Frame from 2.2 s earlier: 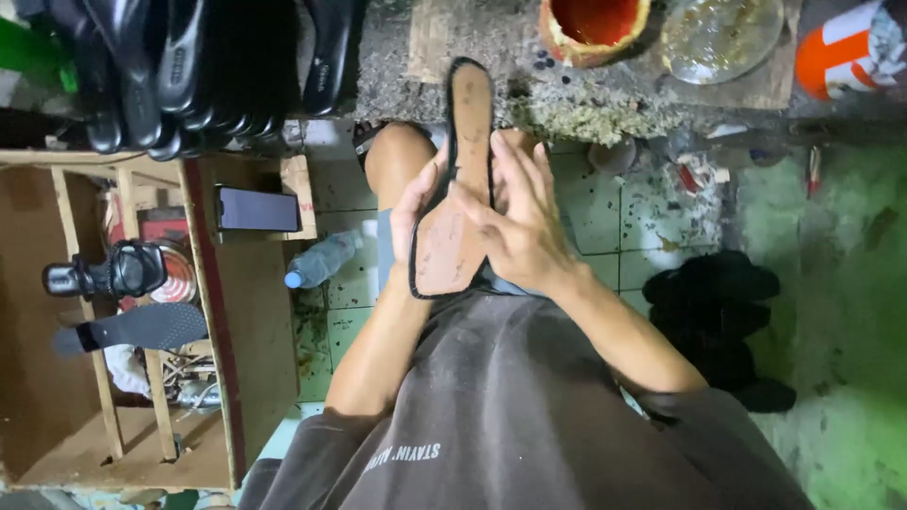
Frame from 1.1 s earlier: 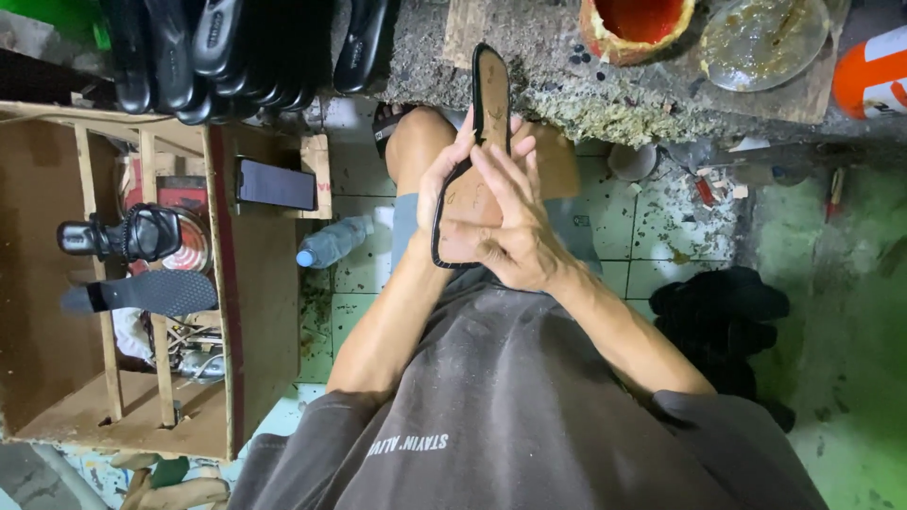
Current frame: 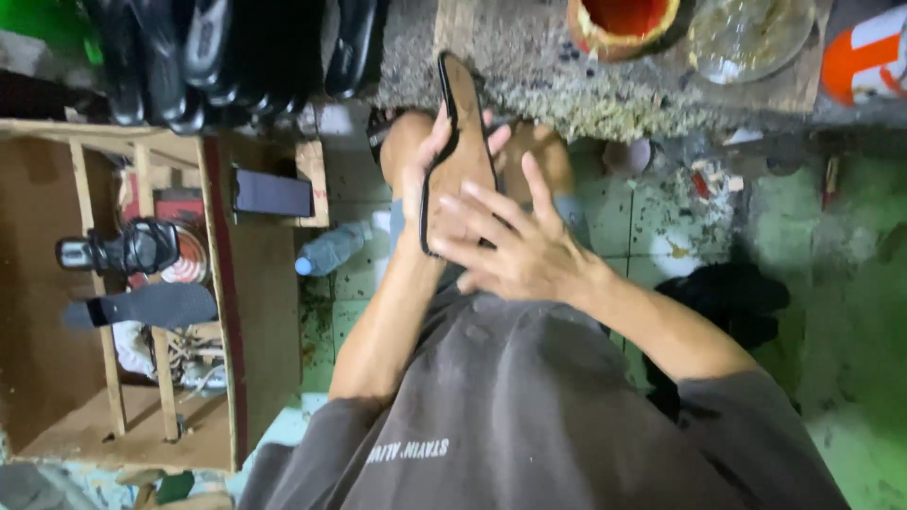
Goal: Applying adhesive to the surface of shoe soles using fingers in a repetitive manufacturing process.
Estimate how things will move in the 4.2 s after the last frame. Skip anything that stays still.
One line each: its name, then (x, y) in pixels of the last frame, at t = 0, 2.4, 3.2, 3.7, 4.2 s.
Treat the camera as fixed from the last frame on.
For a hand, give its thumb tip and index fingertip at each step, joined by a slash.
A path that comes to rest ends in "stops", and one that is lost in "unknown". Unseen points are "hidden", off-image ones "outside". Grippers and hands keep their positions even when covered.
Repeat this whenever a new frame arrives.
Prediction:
black sole with tan underside: (120, 57) (120, 57) outside (398, 205) (460, 210)
left hand: (447, 114)/(490, 114) (438, 132)/(434, 165) (66, 21)/outside (374, 181)/(431, 104) (452, 218)/(491, 150)
right hand: (457, 281)/(431, 228) outside (526, 200)/(549, 146) outside (550, 197)/(543, 185)

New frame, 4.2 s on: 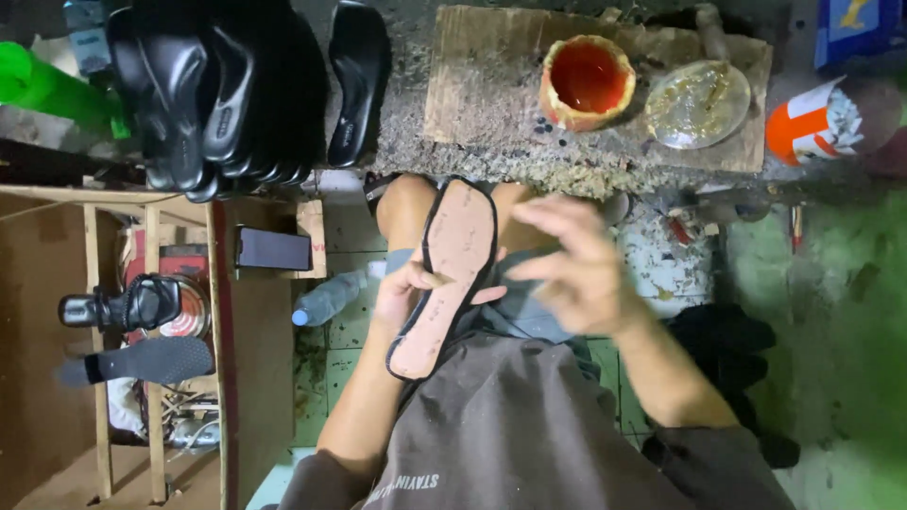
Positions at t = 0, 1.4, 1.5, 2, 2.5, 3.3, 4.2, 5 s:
black sole with tan underside: (446, 276) (452, 268) (441, 266) (455, 253) (458, 249) (462, 222) (417, 191) (431, 265)
left hand: (439, 286)/(473, 224) (421, 222)/(468, 205) (415, 223)/(461, 203) (435, 203)/(458, 180) (431, 204)/(450, 172) (437, 186)/(440, 149) (386, 197)/(356, 152) (406, 270)/(447, 203)
right hand: (524, 268)/(517, 257) (569, 55)/(617, 14) (582, 55)/(600, 39) (469, 271)/(459, 223) (471, 280)/(448, 241) (460, 307)/(446, 260) (445, 312)/(485, 221) (597, 91)/(593, 81)

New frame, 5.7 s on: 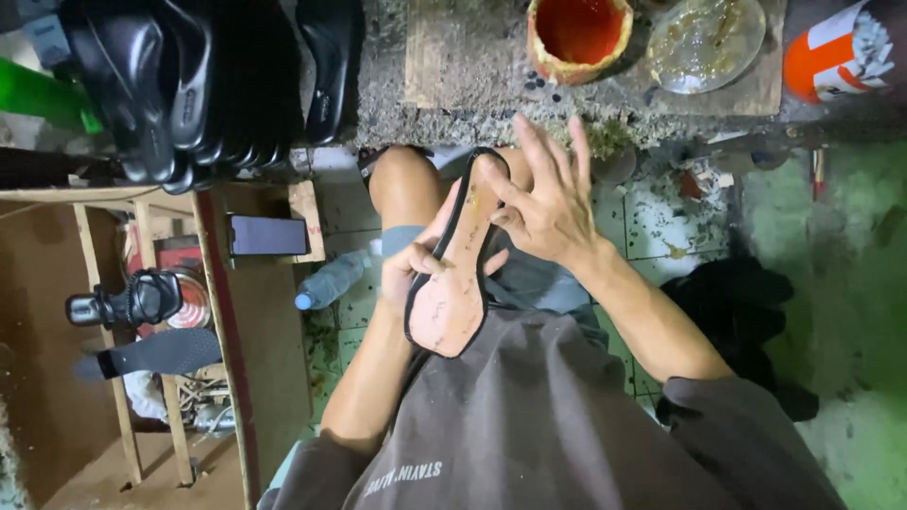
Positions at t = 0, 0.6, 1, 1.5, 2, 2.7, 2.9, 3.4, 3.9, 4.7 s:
black sole with tan underside: (459, 255) (456, 234) (442, 239) (421, 219) (444, 220) (449, 220) (450, 217) (449, 217) (438, 208) (366, 190)
left hand: (431, 266)/(462, 183) (429, 196)/(458, 173) (421, 202)/(460, 170) (393, 198)/(439, 165) (419, 179)/(462, 162) (458, 209)/(467, 160) (445, 209)/(465, 174) (432, 161)/(494, 161) (424, 165)/(483, 158) (323, 218)/(353, 155)
right hand: (489, 221)/(475, 158) (467, 272)/(440, 226) (487, 180)/(464, 163) (559, 54)/(546, 51) (462, 266)/(445, 221) (453, 276)/(422, 234) (448, 285)/(417, 245) (439, 310)/(407, 280) (463, 268)/(441, 229) (448, 280)/(466, 188)

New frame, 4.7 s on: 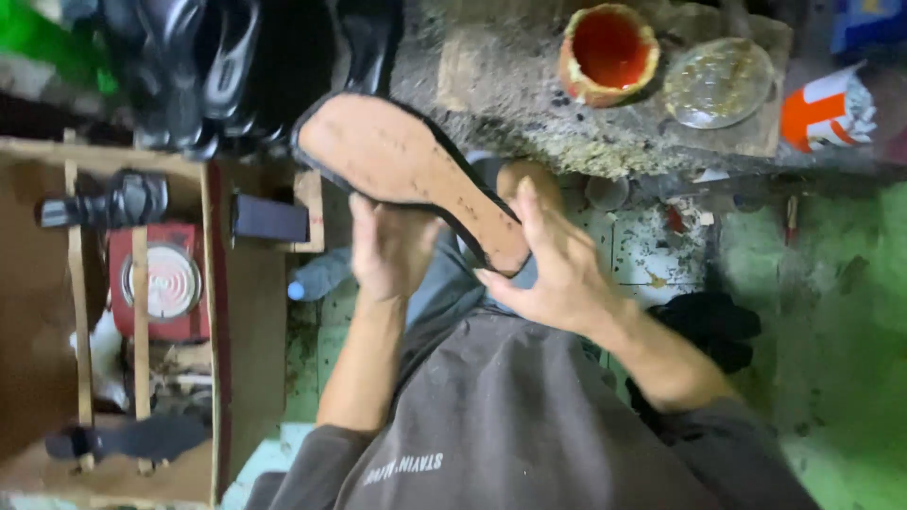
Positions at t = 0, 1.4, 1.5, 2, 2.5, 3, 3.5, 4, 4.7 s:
black sole with tan underside: (368, 42) (368, 42) (368, 42) (368, 42) (393, 34) (459, 248) (487, 236) (492, 250) (496, 229)
left hand: (362, 196)/(397, 139) (446, 186)/(450, 175) (443, 187)/(448, 177) (425, 111)/(430, 95) (415, 90)/(367, 42) (412, 215)/(475, 190) (458, 218)/(489, 180) (471, 212)/(502, 177) (447, 165)/(511, 163)
right hand: (478, 271)/(519, 180) outside outside (524, 240)/(543, 199) (544, 227)/(566, 191) (625, 16)/outside (528, 231)/(509, 201) (510, 236)/(493, 181) (499, 252)/(487, 200)

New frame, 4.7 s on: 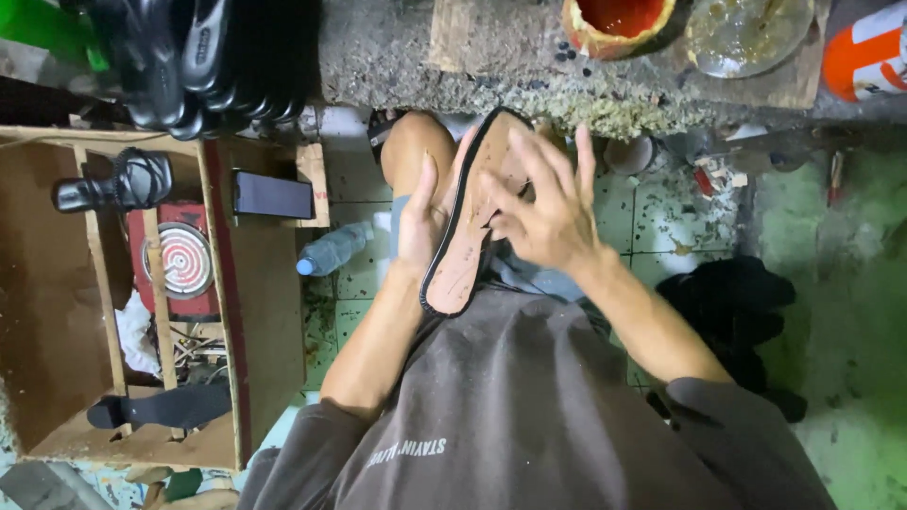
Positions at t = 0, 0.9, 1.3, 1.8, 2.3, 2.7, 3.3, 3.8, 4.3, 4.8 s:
black sole with tan underside: (473, 213) (465, 165) (421, 219) (429, 225) (451, 233) (460, 226) (456, 211) (454, 192) (465, 161) (479, 167)
left hand: (419, 145)/(489, 140) (436, 123)/(432, 77) (382, 147)/(470, 147) (414, 220)/(444, 150) (427, 229)/(473, 150) (441, 229)/(482, 165) (433, 171)/(467, 141) (421, 183)/(449, 142) (439, 159)/(458, 110) (462, 162)/(474, 114)
right hand: (484, 234)/(470, 180) (481, 311)/(449, 262) (510, 179)/(504, 119) outside/(629, 13) (483, 244)/(477, 188) (497, 211)/(478, 159) (484, 234)/(466, 187) outside (533, 223)/(509, 212) (482, 237)/(463, 181)

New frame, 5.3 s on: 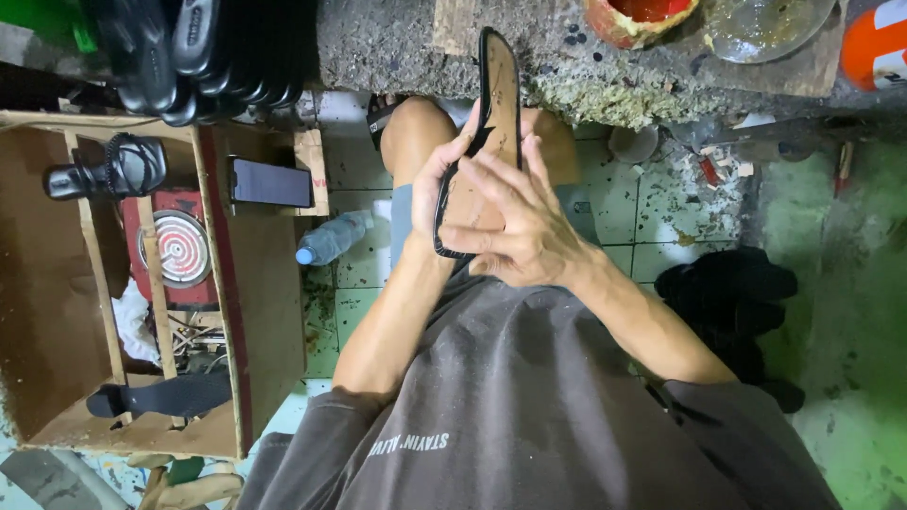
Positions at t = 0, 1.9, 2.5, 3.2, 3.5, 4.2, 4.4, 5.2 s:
black sole with glossy top: (149, 50) (149, 50) (149, 50) (149, 50) (149, 50) outside outside outside
left hand: (467, 131)/(500, 90) (459, 157)/(455, 129) (440, 136)/(444, 134) (329, 156)/(343, 149) (130, 3)/outside (197, 7)/outside outside (116, 26)/outside
right hand: (472, 279)/(436, 240) (563, 40)/outside unknown

